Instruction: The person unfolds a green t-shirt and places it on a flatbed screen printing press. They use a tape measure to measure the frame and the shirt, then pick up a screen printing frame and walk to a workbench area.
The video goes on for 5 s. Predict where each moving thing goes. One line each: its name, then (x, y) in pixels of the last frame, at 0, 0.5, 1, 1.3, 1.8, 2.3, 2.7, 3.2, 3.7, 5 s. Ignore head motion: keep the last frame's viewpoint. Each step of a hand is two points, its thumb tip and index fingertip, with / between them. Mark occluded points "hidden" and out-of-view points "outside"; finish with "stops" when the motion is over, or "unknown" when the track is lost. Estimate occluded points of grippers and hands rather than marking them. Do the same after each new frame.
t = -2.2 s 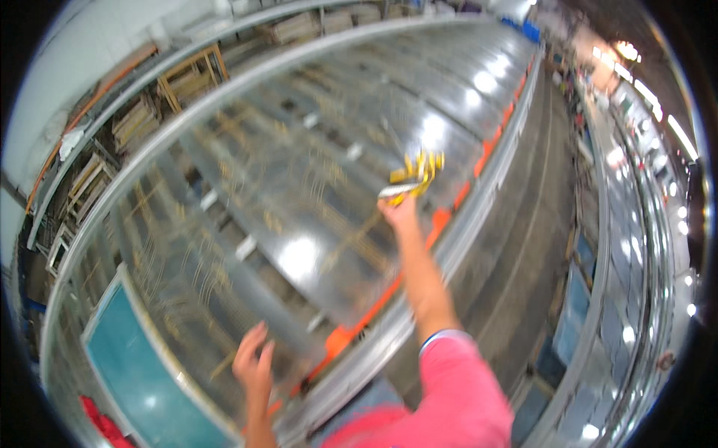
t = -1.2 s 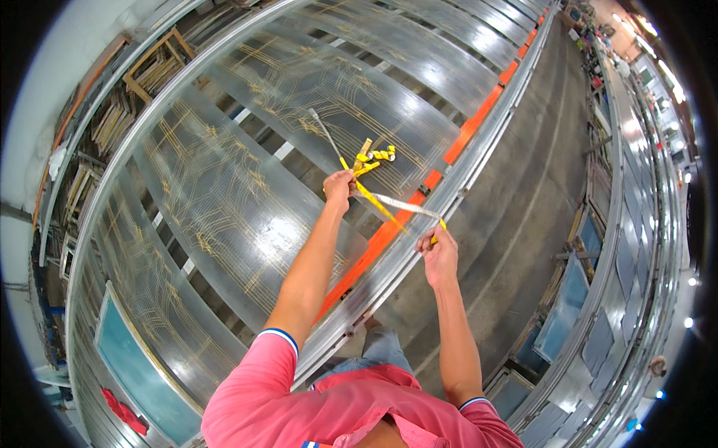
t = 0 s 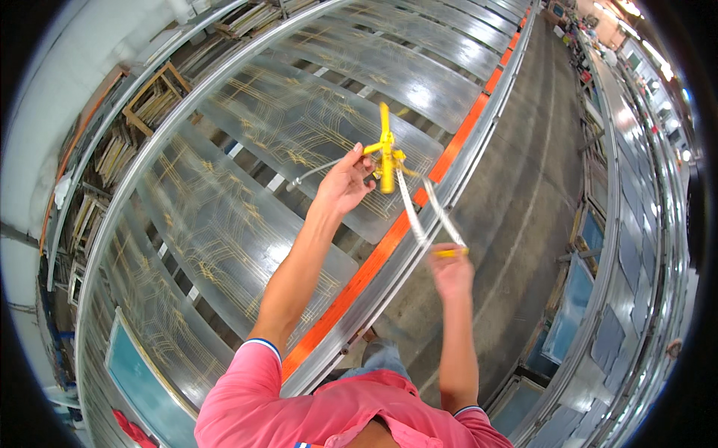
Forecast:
yellow and white tape measure: (413, 211) (492, 232) (426, 295) (349, 351) (191, 421) (223, 443) (183, 390) (158, 395) (156, 394) (183, 419)
yellow T-handle wrench: (377, 148) (352, 184) (386, 193) (350, 221) stops
left hand: (356, 145)/(362, 152) (339, 174)/(343, 181) (375, 188)/(374, 187) (383, 201)/(382, 198) outside/(196, 444) outside outside (183, 426)/(181, 425) (186, 425)/(181, 427) (192, 424)/(196, 434)
right hand: (462, 247)/(452, 248) (642, 312)/(638, 309) (530, 239)/(531, 237) (395, 273)/(398, 264) (192, 428)/(180, 418) (95, 282)/(100, 272) (79, 201)/(85, 195) (128, 360)/(124, 360) (176, 414)/(176, 413) (176, 416)/(175, 414)

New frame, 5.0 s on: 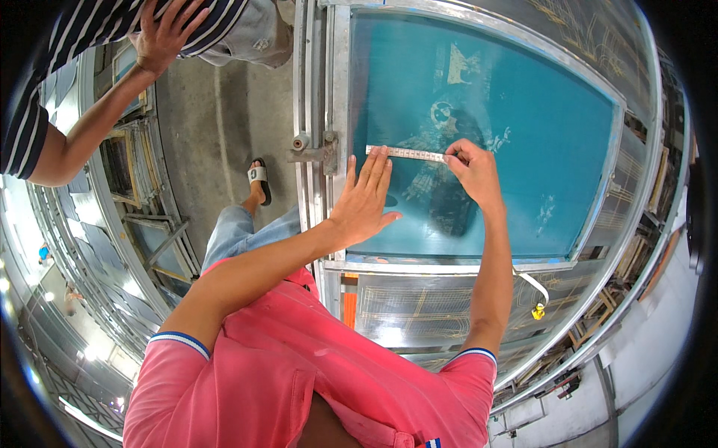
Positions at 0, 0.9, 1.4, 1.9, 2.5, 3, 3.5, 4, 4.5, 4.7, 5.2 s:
yellow and white tape measure: (432, 157) (497, 294) (416, 373) (299, 344) (393, 428) (407, 379) stops
teal screen printing frame: (482, 140) (482, 140) (482, 140) (482, 140) (482, 140) (482, 140) (482, 140) (483, 152) (493, 165) (485, 215) (428, 326)
left hand: (403, 216)/(389, 163) (386, 199)/(374, 202) (306, 322)/(324, 325) (13, 244)/(16, 214) (374, 430)/(401, 428) (329, 240)/(332, 232) (335, 162)/(347, 135) (355, 30)/(357, 2) outside (403, 33)/(392, 37) (376, 283)/(362, 250)
right hand: (450, 159)/(453, 156) (396, 259)/(394, 249) (308, 334)/(332, 327) (364, 318)/(362, 317) (386, 425)/(394, 428) (372, 335)/(381, 341) (382, 251)/(394, 264) (357, 238)/(363, 257) (365, 261)/(368, 262) (363, 294)/(366, 293) (337, 363)/(338, 362)

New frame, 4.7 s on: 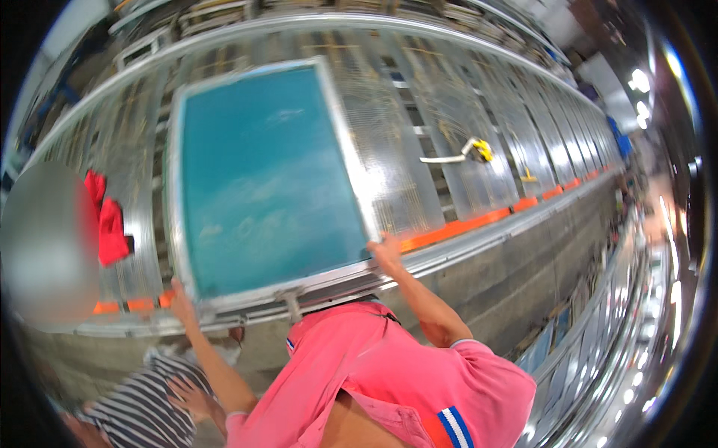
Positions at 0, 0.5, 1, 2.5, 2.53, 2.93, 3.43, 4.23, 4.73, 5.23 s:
teal screen printing frame: (269, 179) (403, 166) (401, 170) (405, 165) stops
left hand: (174, 277)/(184, 279) (343, 244)/(330, 260) (327, 256)/(321, 253) (234, 140)/(223, 120) (235, 139)/(224, 119) (209, 211)/(188, 201) (236, 260)/(218, 241) (203, 231)/(184, 217) (232, 267)/(213, 248) (212, 168)/(197, 151)
right hand: (374, 245)/(378, 241) (490, 233)/(490, 231) (485, 232)/(492, 232) (243, 140)/(250, 120) (244, 139)/(251, 119) (254, 200)/(269, 179) (255, 268)/(254, 244) (233, 304)/(220, 279) (246, 284)/(239, 259) (247, 146)/(262, 126)

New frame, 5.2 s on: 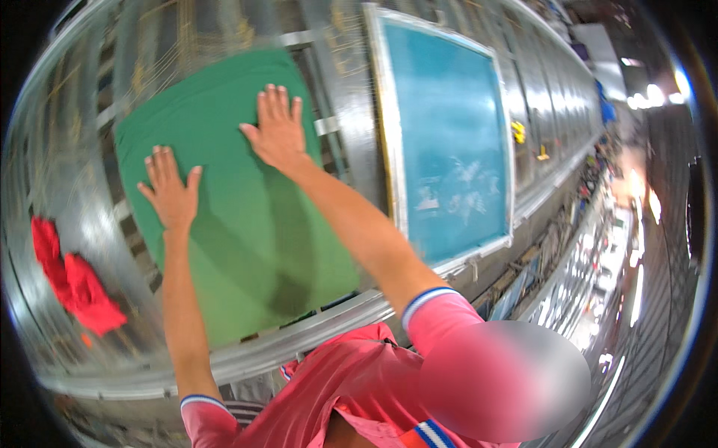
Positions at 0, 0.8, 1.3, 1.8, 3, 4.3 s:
teal screen printing frame: (447, 140) (447, 140) (447, 140) (447, 140) (447, 140) (467, 136)
left hand: (196, 171)/(166, 151) (308, 294)/(286, 268) (288, 285)/(261, 265) (282, 277)/(250, 265) (258, 301)/(258, 318) (418, 241)/(392, 240)
right hand: (247, 129)/(267, 95) (310, 285)/(319, 254) (317, 288)/(324, 257) (353, 308)/(344, 286) (438, 291)/(434, 292) (542, 216)/(536, 205)

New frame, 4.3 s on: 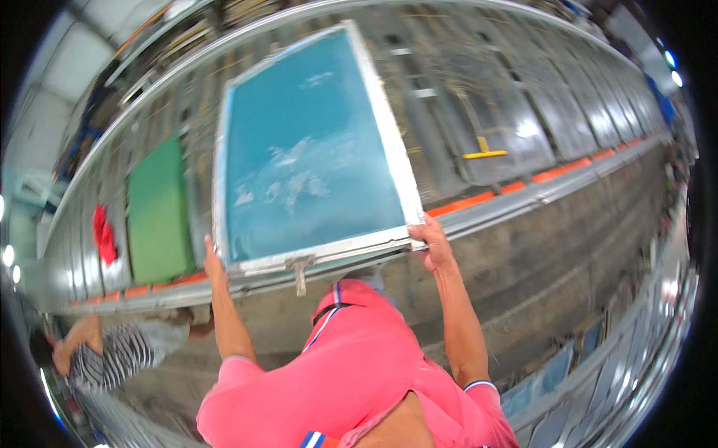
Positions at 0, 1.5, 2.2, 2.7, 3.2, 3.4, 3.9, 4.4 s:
teal screen printing frame: (309, 151) (664, 216) (674, 188) (673, 184) (670, 180) (671, 176) (673, 179) (670, 166)
left hand: (211, 234)/(223, 241) (633, 159)/(628, 164) (655, 155)/(652, 150) (658, 155)/(656, 155) (659, 155)/(656, 155) (659, 153)/(657, 155) (663, 151)/(662, 155) (664, 144)/(663, 146)
right hand: (417, 227)/(410, 212) (655, 303)/(650, 301) (671, 258)/(667, 255) (676, 238)/(673, 240) (679, 221)/(675, 224) (679, 218)/(676, 222) (679, 212)/(675, 217) (679, 192)/(678, 199)

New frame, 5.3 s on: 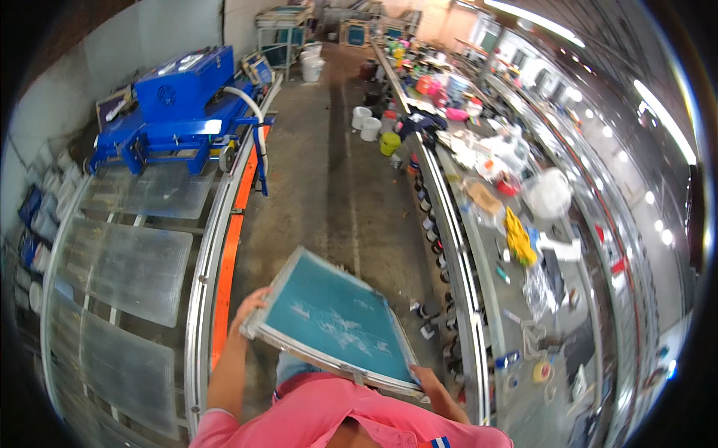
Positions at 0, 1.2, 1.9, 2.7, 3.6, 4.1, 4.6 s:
teal screen printing frame: (334, 323) (317, 78) (325, 56) (339, 53) (347, 41) (346, 34) (351, 29)
left hand: (265, 305)/(274, 289) (295, 62)/(301, 63) (321, 53)/(319, 57) (335, 43)/(335, 50) (345, 33)/(345, 38) (346, 27)/(345, 31) (346, 23)/(346, 27)
right hand: (411, 365)/(413, 371) (346, 109)/(346, 121) (338, 81)/(339, 90) (351, 67)/(351, 70) (355, 51)/(355, 55) (351, 46)/(350, 49) (360, 36)/(358, 37)

